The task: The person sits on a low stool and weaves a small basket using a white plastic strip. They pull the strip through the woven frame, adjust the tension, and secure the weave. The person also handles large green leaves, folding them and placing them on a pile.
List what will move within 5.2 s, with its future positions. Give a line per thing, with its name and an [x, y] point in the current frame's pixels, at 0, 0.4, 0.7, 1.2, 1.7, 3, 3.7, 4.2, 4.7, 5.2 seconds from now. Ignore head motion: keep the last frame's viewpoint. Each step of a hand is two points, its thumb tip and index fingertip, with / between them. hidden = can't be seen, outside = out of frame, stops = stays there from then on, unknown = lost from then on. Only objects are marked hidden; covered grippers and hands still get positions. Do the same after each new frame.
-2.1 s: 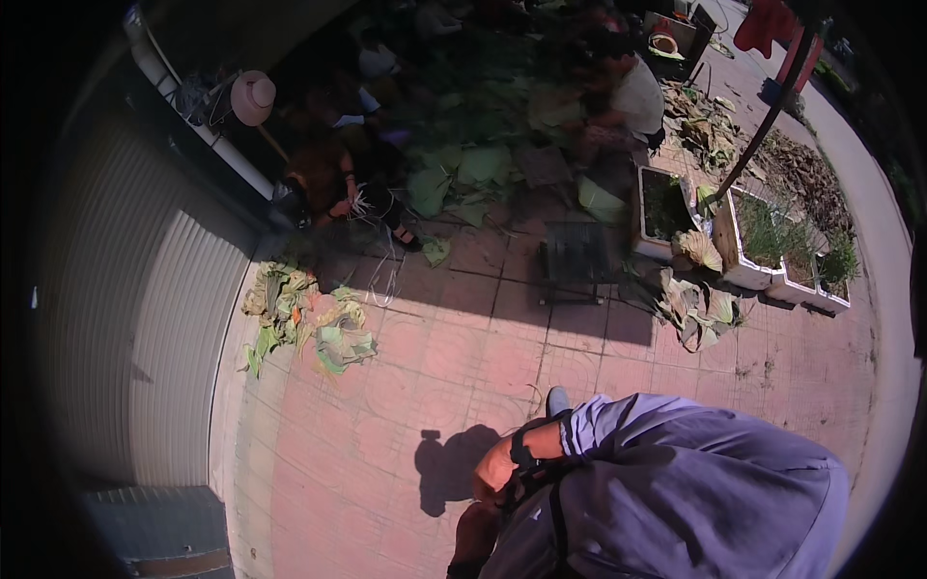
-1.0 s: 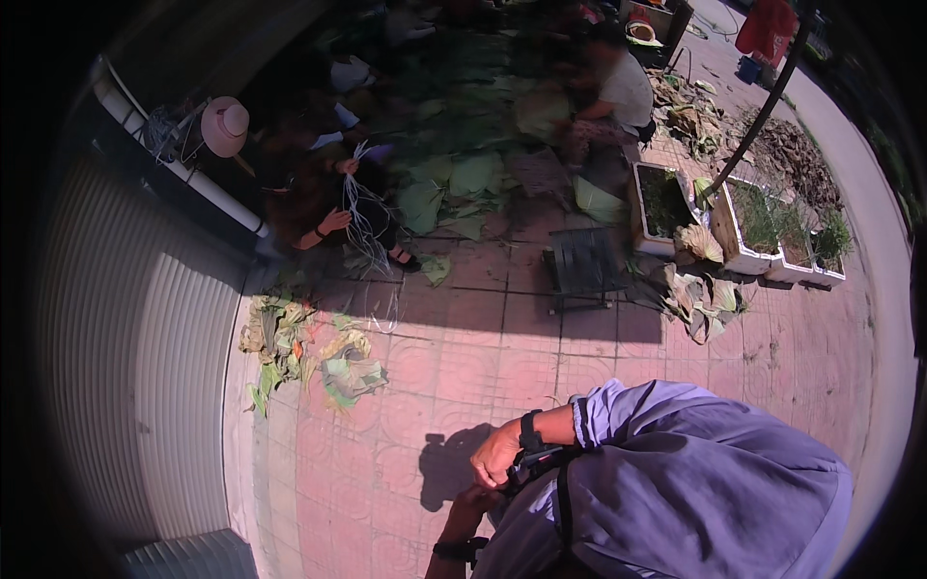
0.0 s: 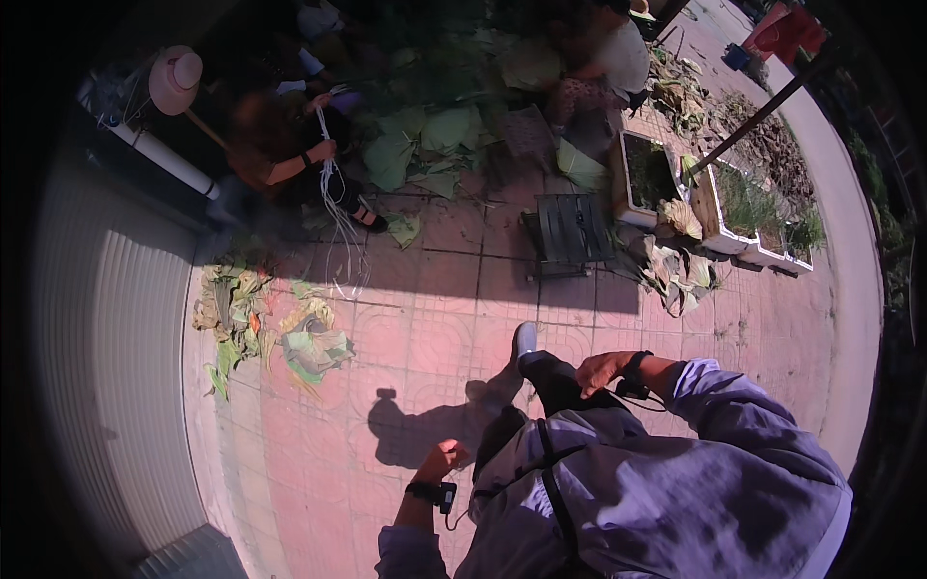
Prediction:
left hand: [466, 451]/[467, 451] [471, 438]/[468, 441] [462, 399]/[452, 403] [416, 334]/[414, 338] [393, 278]/[397, 287] [414, 146]/[407, 144] [446, 136]/[441, 140] [483, 97]/[483, 102] [492, 124]/[491, 132] [499, 135]/[495, 144]
right hand: [583, 399]/[586, 391] [591, 379]/[593, 375] [593, 359]/[593, 359] [549, 335]/[560, 344] [537, 289]/[530, 299] [522, 152]/[518, 160] [543, 134]/[542, 146] [563, 109]/[563, 113] [562, 145]/[569, 151] [548, 157]/[552, 159]

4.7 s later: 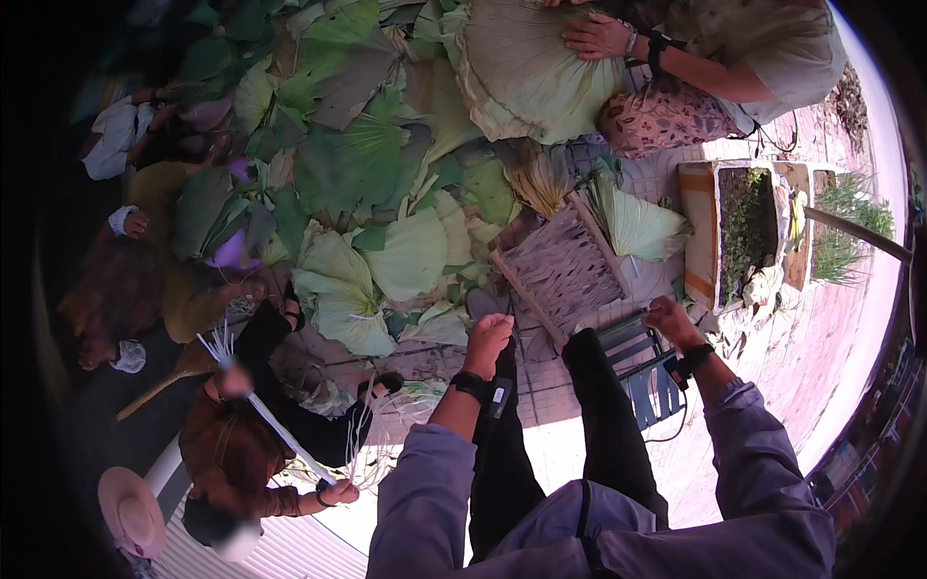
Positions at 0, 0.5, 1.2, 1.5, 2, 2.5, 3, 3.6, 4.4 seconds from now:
wooden stool with woven seat: [562, 271] [556, 265] [518, 248] [509, 242] [507, 251] [511, 261] stops
left hand: [511, 317]/[510, 317] [522, 293]/[513, 286] [483, 272]/[479, 258] [473, 268]/[468, 254] [462, 298]/[458, 292] [469, 519]/[470, 521] [479, 557]/[485, 560] [417, 573]/[424, 578] [397, 319]/[429, 264]
right hand: [642, 317]/[650, 308] [609, 289]/[612, 277] [573, 267]/[574, 257] [564, 260]/[565, 249] [560, 269]/[567, 253] [661, 474]/[669, 471] [681, 557]/[683, 554] [815, 512]/[827, 487] [567, 379]/[553, 351]

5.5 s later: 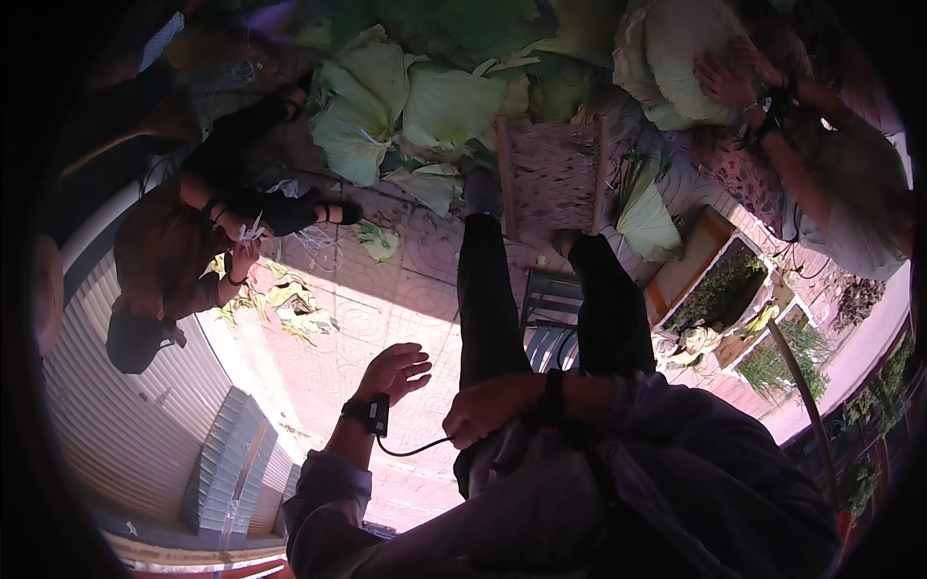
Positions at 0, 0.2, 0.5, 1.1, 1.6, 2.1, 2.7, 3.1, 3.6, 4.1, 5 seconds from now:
dark slatted folding stool: [552, 316] [552, 316] [552, 316] [552, 316] [552, 316] [552, 316] [552, 316] [552, 316] [559, 289] [549, 282] [551, 272]
left hand: [413, 354]/[419, 347] [449, 430]/[457, 420] [463, 444]/[467, 437] [465, 480]/[467, 478] [427, 498]/[430, 499] [419, 424]/[419, 429] [461, 371]/[467, 372] [488, 348]/[491, 347] [482, 340]/[485, 344] [485, 330]/[489, 338] [491, 315]/[505, 315]
right hand: [460, 446]/[473, 441] [447, 448]/[453, 442] [443, 459]/[450, 451] [462, 409]/[467, 394] [559, 301]/[555, 293] [615, 222]/[609, 216] [629, 300]/[632, 303] [582, 257]/[587, 259] [565, 228]/[570, 227] [568, 238]/[571, 235] [581, 280]/[582, 272]

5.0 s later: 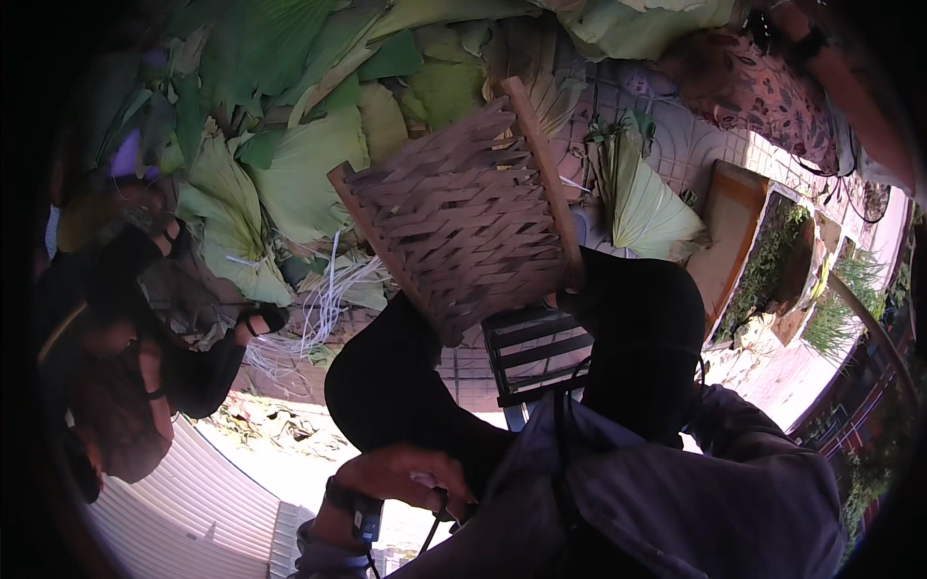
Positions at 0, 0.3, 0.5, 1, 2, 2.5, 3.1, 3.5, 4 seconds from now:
left hand: [434, 509]/[459, 499] [457, 501]/[476, 492] [472, 497]/[486, 488] [480, 499]/[489, 486] [464, 395]/[472, 381] [460, 388]/[466, 374] [434, 387]/[439, 371] [214, 415]/[212, 394] [287, 312]/[289, 306]
right hand: [588, 334]/[586, 321] [605, 349]/[601, 335] [612, 356]/[607, 341] [630, 346]/[623, 327] unknown

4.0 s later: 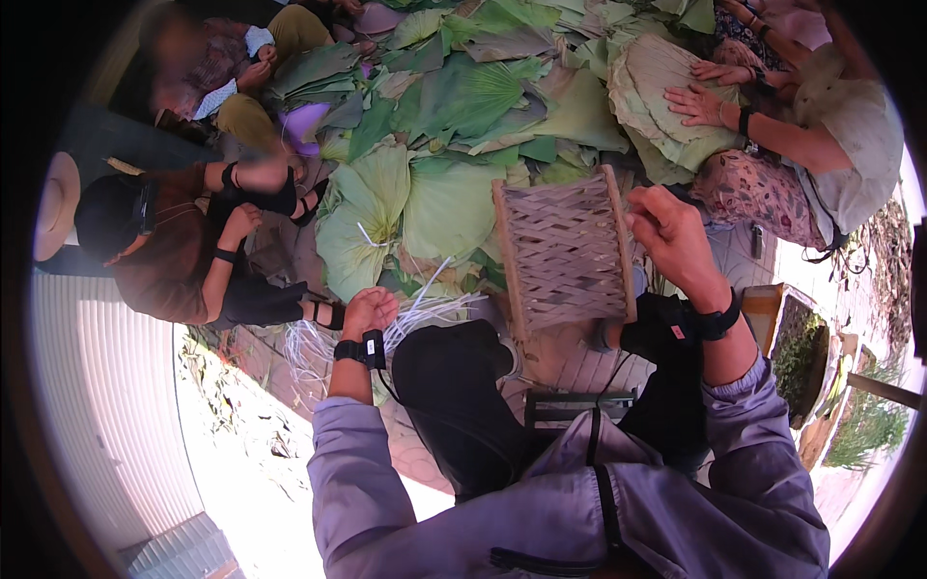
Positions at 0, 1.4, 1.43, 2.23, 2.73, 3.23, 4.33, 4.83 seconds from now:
left hand: [377, 290]/[381, 289] [431, 298]/[434, 293] [429, 299]/[432, 295] [448, 284]/[441, 279] [435, 293]/[437, 289] [446, 285]/[439, 279] [456, 287]/[455, 281] [444, 287]/[442, 285]
right hand: [632, 220]/[633, 203] [613, 254]/[609, 232] [612, 255]/[609, 233] [603, 268]/[596, 241] [601, 271]/[594, 246] [599, 279]/[590, 252] [586, 277]/[577, 248] [590, 281]/[581, 253]

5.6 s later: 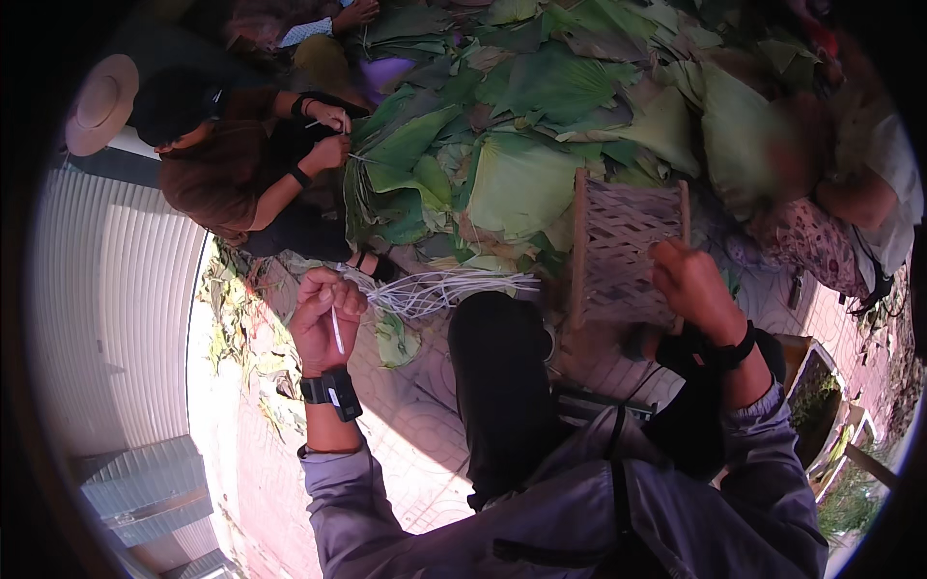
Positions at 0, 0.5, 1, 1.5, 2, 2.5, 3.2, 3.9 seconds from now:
white plastic strip: [333, 307] [236, 381] hidden [696, 384] [691, 287] [641, 242] [627, 315] [376, 271]
left hand: [323, 293]/[327, 276] [227, 357]/[220, 331] [400, 463]/[394, 409] [715, 350]/[721, 324] [594, 267]/[606, 257] [465, 244]/[477, 222] [620, 339]/[645, 326] [194, 357]/[200, 346]
right hand: [656, 274]/[658, 259] [649, 273]/[653, 257] [641, 281]/[643, 260] [664, 336]/[641, 312] [807, 248]/[790, 256] [830, 221]/[822, 207] [805, 209]/[790, 198] [719, 231]/[723, 206]

